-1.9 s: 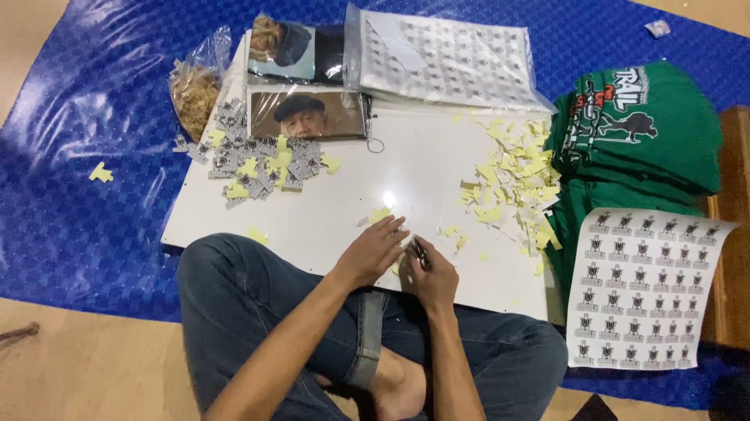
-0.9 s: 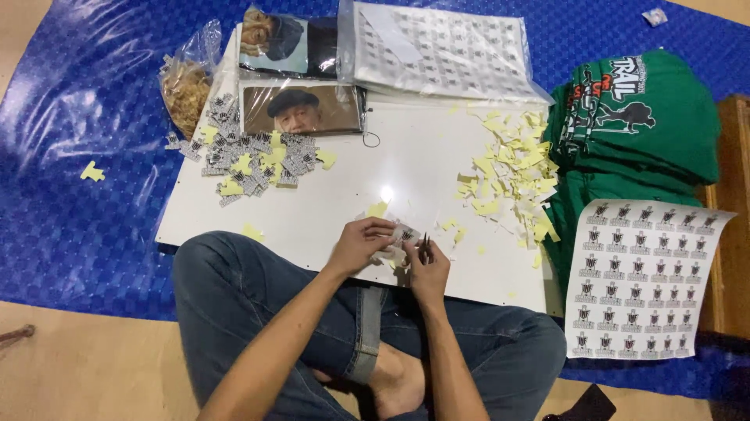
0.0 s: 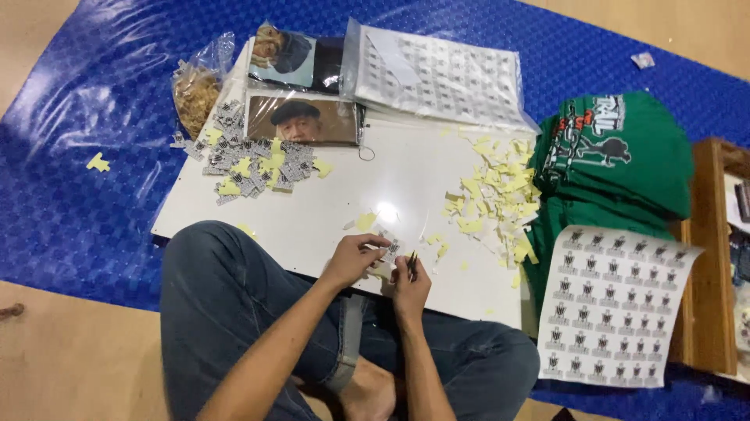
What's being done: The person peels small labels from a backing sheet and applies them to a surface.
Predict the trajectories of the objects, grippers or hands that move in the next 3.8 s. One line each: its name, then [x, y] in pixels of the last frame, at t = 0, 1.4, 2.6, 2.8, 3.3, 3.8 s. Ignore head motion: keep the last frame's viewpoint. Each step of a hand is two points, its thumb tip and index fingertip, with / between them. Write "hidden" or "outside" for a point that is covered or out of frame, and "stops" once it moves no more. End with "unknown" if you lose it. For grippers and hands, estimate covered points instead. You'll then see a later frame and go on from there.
small square printed label: [381, 268] [396, 254] [393, 254] [389, 247] [384, 249] [381, 246]
right hand: [398, 257]/[395, 264] [405, 261]/[407, 257] [401, 263]/[405, 259] [400, 260]/[399, 255] [420, 257]/[400, 259] [401, 260]/[393, 268]

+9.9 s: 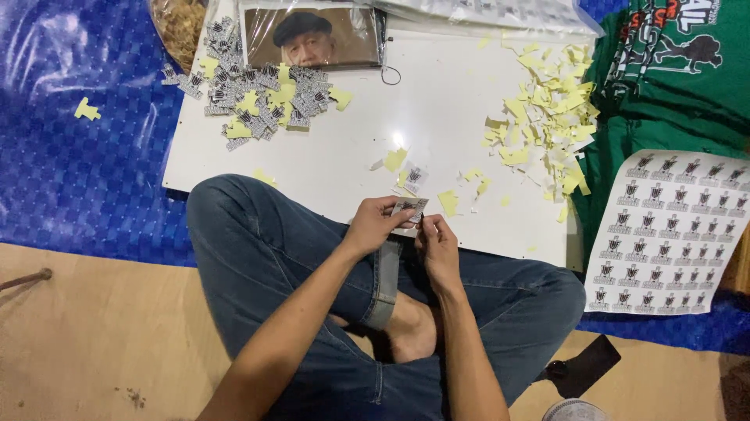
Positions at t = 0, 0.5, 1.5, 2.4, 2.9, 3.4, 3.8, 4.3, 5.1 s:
left hand: [414, 213]/[417, 203] [413, 213]/[417, 203] [413, 212]/[414, 203] [411, 210]/[410, 201] [413, 211]/[414, 203] [411, 218]/[413, 210] [414, 221]/[414, 216] [410, 215]/[409, 216] [412, 214]/[409, 210]

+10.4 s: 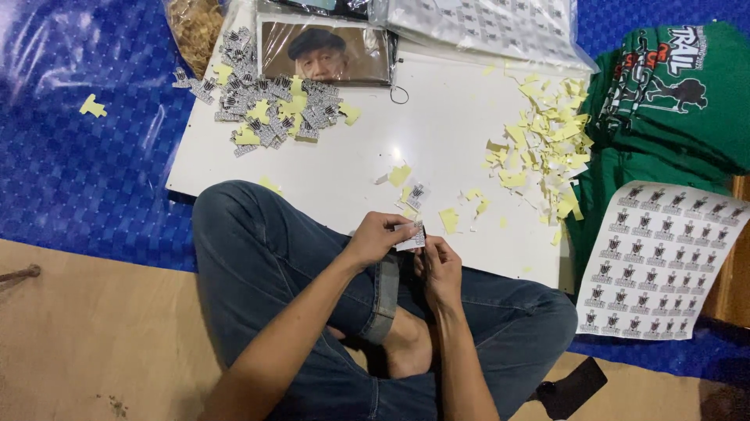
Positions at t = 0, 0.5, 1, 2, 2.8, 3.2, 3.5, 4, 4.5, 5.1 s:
small black snips: [424, 241] [423, 240] [423, 241] [429, 241] [437, 237] [441, 238] [435, 243] [422, 241] stops
small square printed label: [410, 236] [409, 238] [410, 239] [406, 233] [409, 240] [409, 229] [406, 220] [403, 217] [405, 221] [405, 229]
left hand: [414, 225]/[419, 226] [414, 232]/[417, 230] [415, 237]/[416, 232] [413, 232]/[413, 226] [419, 232]/[418, 227] [422, 239]/[418, 225] [415, 225]/[412, 220] [414, 223]/[411, 219] [414, 226]/[412, 223] [417, 232]/[413, 225]
right hand: [428, 240]/[421, 246] [427, 241]/[418, 248] [427, 240]/[419, 246] [414, 243]/[415, 243] [429, 236]/[424, 237] [428, 236]/[427, 242] [452, 231]/[419, 233] [425, 236]/[418, 244] stops

